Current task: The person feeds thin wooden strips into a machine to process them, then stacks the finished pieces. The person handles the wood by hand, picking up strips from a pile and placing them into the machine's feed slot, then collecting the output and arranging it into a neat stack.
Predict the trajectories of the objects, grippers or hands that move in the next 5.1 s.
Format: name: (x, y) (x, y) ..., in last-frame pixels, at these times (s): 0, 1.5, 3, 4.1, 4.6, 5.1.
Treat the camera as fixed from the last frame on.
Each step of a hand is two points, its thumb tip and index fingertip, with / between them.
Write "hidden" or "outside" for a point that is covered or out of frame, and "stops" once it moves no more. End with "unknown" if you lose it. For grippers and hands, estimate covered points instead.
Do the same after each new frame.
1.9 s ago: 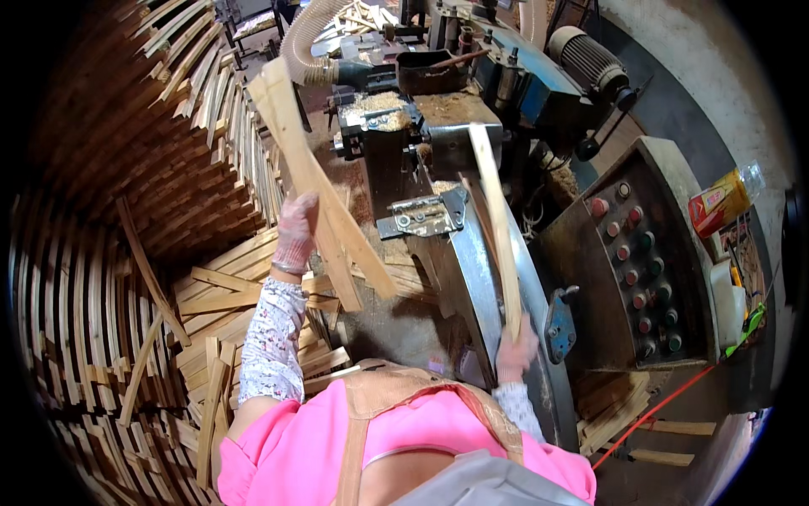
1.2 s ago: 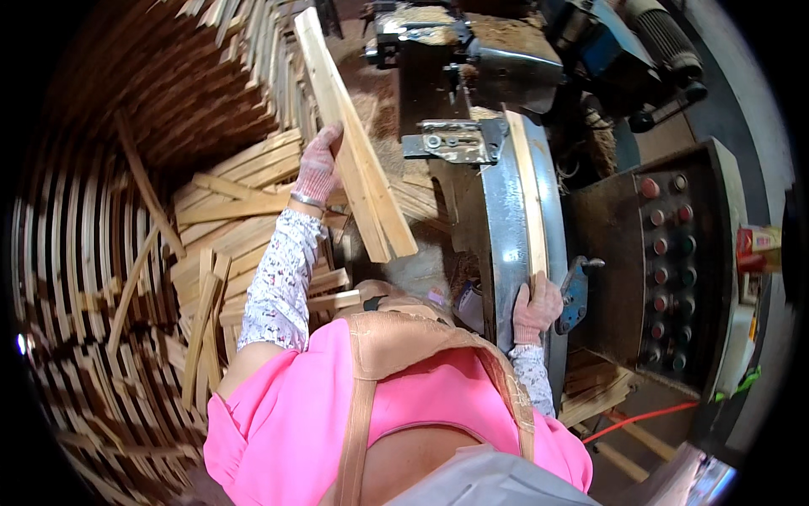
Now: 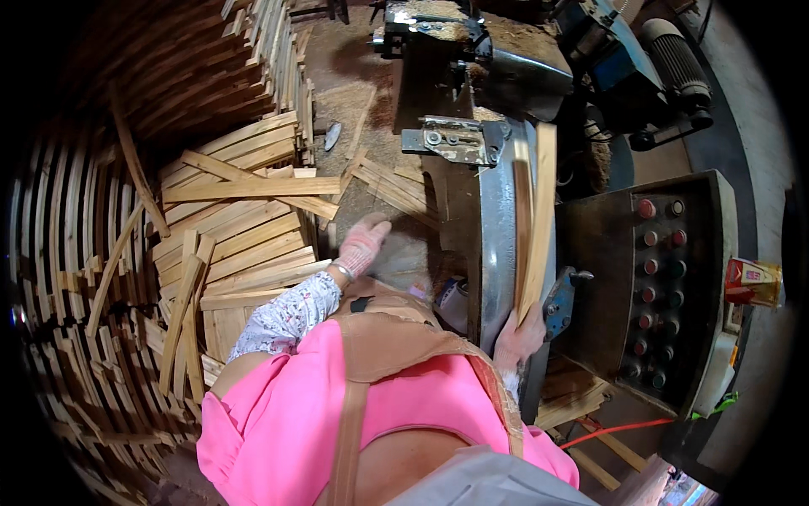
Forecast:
bunch of wooden strips: (536, 221) (529, 162) hidden hidden hidden hidden
bunch of wooden strips: (253, 187) (380, 87) (509, 222) (522, 131) hidden hidden
bunch of wooden strips: (185, 316) (185, 316) (183, 303) (513, 270) (556, 190) (590, 166)
left hand: (388, 224)/(384, 219) outside (198, 309)/(183, 295) (499, 250)/(492, 232) (460, 275)/(457, 264) (412, 248)/(407, 239)
right hand: (516, 310)/(536, 303) (426, 247)/(462, 196) (520, 308)/(541, 296) (478, 348)/(512, 332) (526, 268)/(557, 262) (534, 248)/(561, 243)

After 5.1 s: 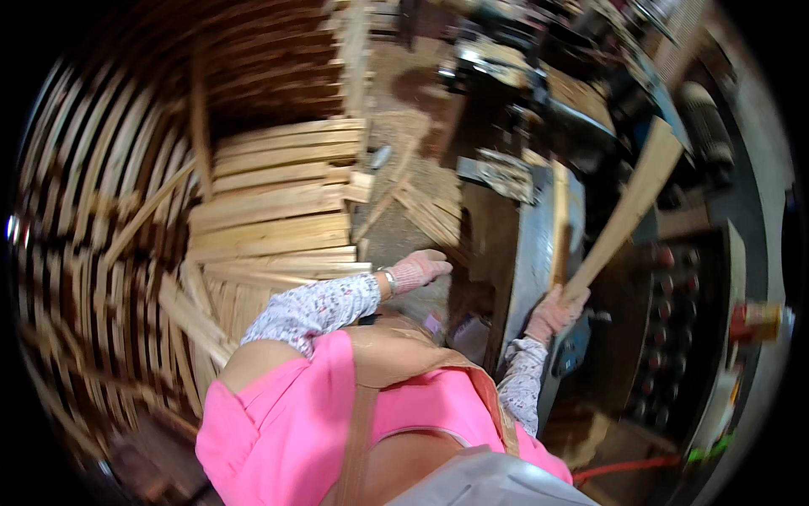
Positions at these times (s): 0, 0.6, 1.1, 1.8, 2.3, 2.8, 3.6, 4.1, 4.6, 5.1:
bunch of wooden strips: (619, 215) (555, 271) (591, 187) (553, 267) (558, 216) (558, 216) hidden hidden hidden hidden
curved wooden strip: (200, 120) (210, 97) (216, 99) (180, 182) (367, 128) (538, 305) (548, 252) (556, 218) (560, 192) hidden
curved wooden strip: (149, 209) (149, 209) (149, 209) (157, 201) (368, 129) (537, 305) (549, 253) (556, 218) (560, 192) hidden
bunch of wooden strips: (278, 278) (278, 278) (278, 278) (278, 278) (278, 278) (278, 278) (288, 281) (297, 274) (506, 193) (579, 229)
left hand: (449, 267)/(444, 260) (241, 108)/(213, 101) (229, 104)/(220, 97) (179, 179)/(178, 182) (379, 112)/(380, 99) (462, 256)/(461, 262) (275, 293)/(273, 264) (272, 283)/(273, 265) (510, 231)/(500, 221) (401, 279)/(393, 270)
right hand: (559, 287)/(584, 286) (525, 371)/(553, 365) (559, 262)/(582, 264) (534, 345)/(551, 340) (482, 241)/(493, 222) (507, 386)/(529, 380) (531, 340)/(553, 333) (547, 273)/(559, 264) (476, 306)/(509, 288) (545, 308)/(565, 301)

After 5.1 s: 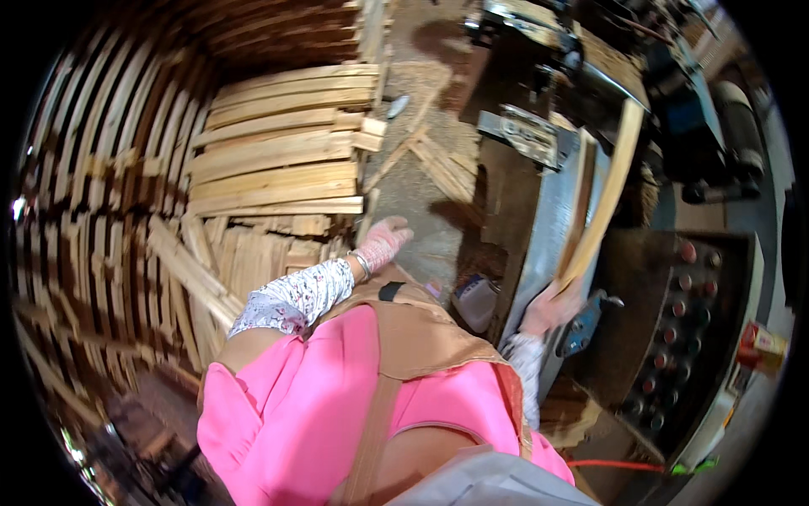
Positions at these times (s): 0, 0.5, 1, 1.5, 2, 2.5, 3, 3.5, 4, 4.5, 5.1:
bunch of wooden strips: (604, 202) (585, 203) (580, 190) (588, 163) hidden hidden hidden hidden hidden hidden hidden
bunch of wooden strips: (278, 206) (278, 205) (287, 175) (508, 125) (600, 212) (588, 183) (580, 191) (589, 166) hidden hidden hidden
bunch of yellowish wooden strips: (272, 183) (272, 183) (272, 183) (272, 183) (272, 183) (272, 186) (282, 185) (468, 121) (594, 228) (594, 178) (578, 189)
bunch of wooden strips: (268, 154) (268, 154) (268, 154) (268, 154) (268, 154) (268, 154) (268, 154) (268, 154) (268, 154) (267, 153) (292, 101)
left hand: (409, 234)/(403, 225) (283, 224)/(283, 183) (278, 192)/(282, 163) (513, 136)/(512, 141) (438, 210)/(431, 196) (282, 198)/(277, 198) (259, 184)/(268, 180) (475, 145)/(468, 141) (399, 196)/(390, 185) (291, 180)/(289, 134) (299, 118)/(297, 75)
right hand: (558, 281)/(580, 277) (548, 291)/(570, 283) (564, 258)/(574, 252) (476, 255)/(512, 227) (552, 290)/(573, 287) (549, 278)/(569, 270) (557, 266)/(574, 259) (487, 243)/(511, 213) (547, 308)/(571, 304) (557, 266)/(578, 262) (561, 255)/(580, 247)

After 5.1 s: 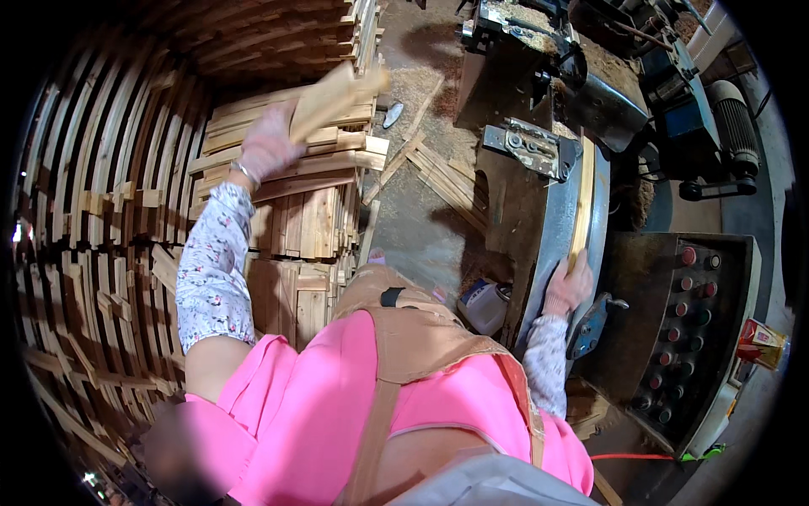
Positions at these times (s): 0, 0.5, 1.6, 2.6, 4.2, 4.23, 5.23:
bunch of yellowish wooden strips: (583, 202) (599, 178) hidden hidden hidden hidden hidden
bunch of wooden strips: (297, 124) (480, 133) (532, 198) (446, 145) (574, 259) (575, 255) hidden
bunch of wooden strips: hidden (268, 176) (268, 176) (268, 176) (284, 168) (283, 167) (563, 253)
left hand: (303, 140)/(299, 94) (471, 80)/(490, 73) (384, 175)/(378, 160) (389, 155)/(395, 134) (288, 184)/(287, 148) (286, 182)/(286, 149) (498, 192)/(487, 172)
right hand: (567, 263)/(585, 255) (495, 248)/(493, 232) (531, 255)/(534, 245) (485, 224)/(490, 205) (545, 333)/(565, 330) (547, 331)/(567, 329) (520, 349)/(548, 339)

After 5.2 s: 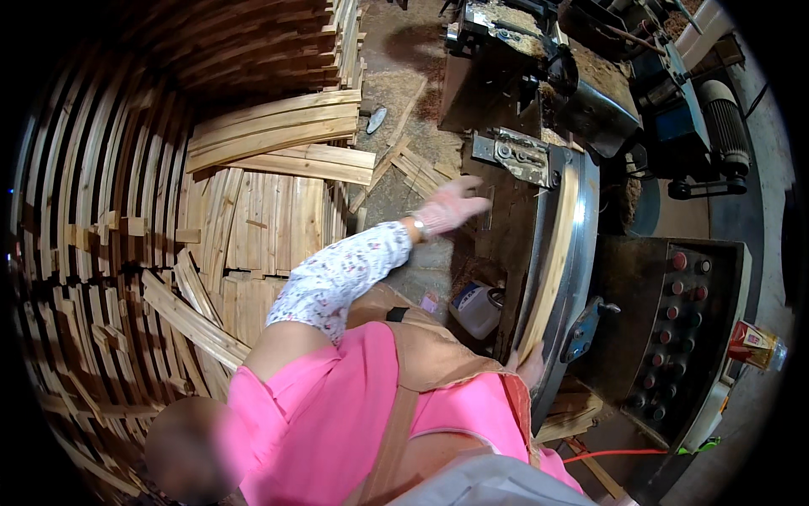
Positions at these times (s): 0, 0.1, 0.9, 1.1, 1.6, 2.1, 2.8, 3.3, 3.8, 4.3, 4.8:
bunch of wooden strips: (552, 259) (562, 288) (561, 276) (566, 245) (573, 188) hidden hidden hidden hidden hidden hidden
curved wooden strip: (271, 140) (271, 140) (272, 139) (268, 143) (276, 148) (375, 162) (573, 193) (577, 178) hidden hidden hidden
bunch of wooden strips: (272, 111) (272, 111) (272, 111) (272, 111) (272, 111) (272, 111) (280, 159) (340, 141) (558, 279) (597, 166) (560, 262)
left hand: (487, 204)/(474, 181) (434, 199)/(421, 185) (250, 156)/(252, 141) (249, 158)/(253, 142) (264, 159)/(267, 140) (369, 169)/(386, 148) (277, 177)/(260, 166) (359, 130)/(347, 132) (474, 256)/(467, 241) (343, 213)/(324, 193) (284, 227)/(272, 210)
right hand: (514, 353)/(541, 342) (518, 363)/(543, 357) (533, 363)/(548, 361) (549, 323)/(568, 321) (533, 227)/(551, 216) (439, 224)/(447, 188) (565, 258)/(573, 256) (402, 249)/(410, 211) (525, 355)/(548, 343) (568, 237)/(586, 230) (535, 337)/(558, 332)

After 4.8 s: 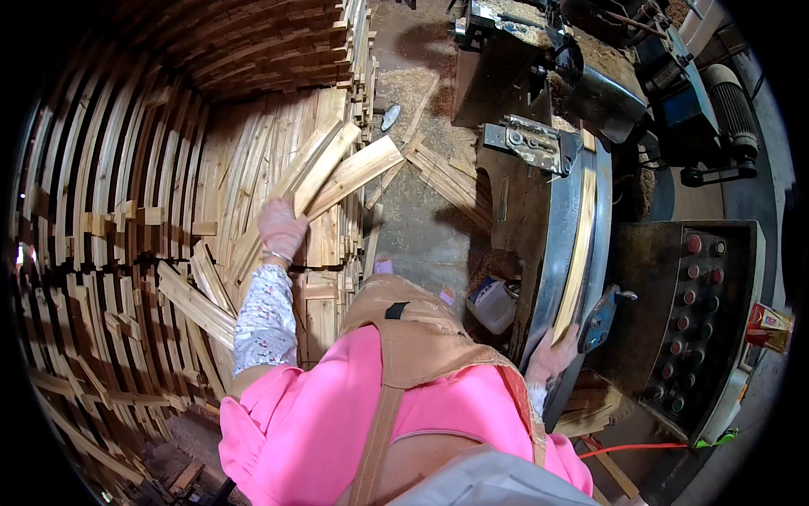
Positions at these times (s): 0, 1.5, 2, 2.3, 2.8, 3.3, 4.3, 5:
bunch of curved wooden strips: (296, 196) (630, 188) (580, 238) (609, 243) (606, 152) (582, 238) hidden hidden
bunch of pale wooden strips: (341, 181) (341, 181) (323, 197) (318, 194) (321, 196) (325, 194) (584, 284) (586, 227)
left hand: (301, 218)/(289, 202) (461, 236)/(450, 222) (329, 219)/(308, 176) (310, 214)/(300, 194) (309, 203)/(305, 190) (306, 208)/(302, 190) (500, 245)/(495, 248) (239, 279)/(202, 290)
right hand: (552, 330)/(575, 325) (580, 266)/(601, 265) (552, 332)/(575, 327) (564, 317)/(585, 314) (574, 237)/(596, 230) (554, 328)/(575, 319) (539, 359)/(560, 353) (572, 287)/(587, 280)

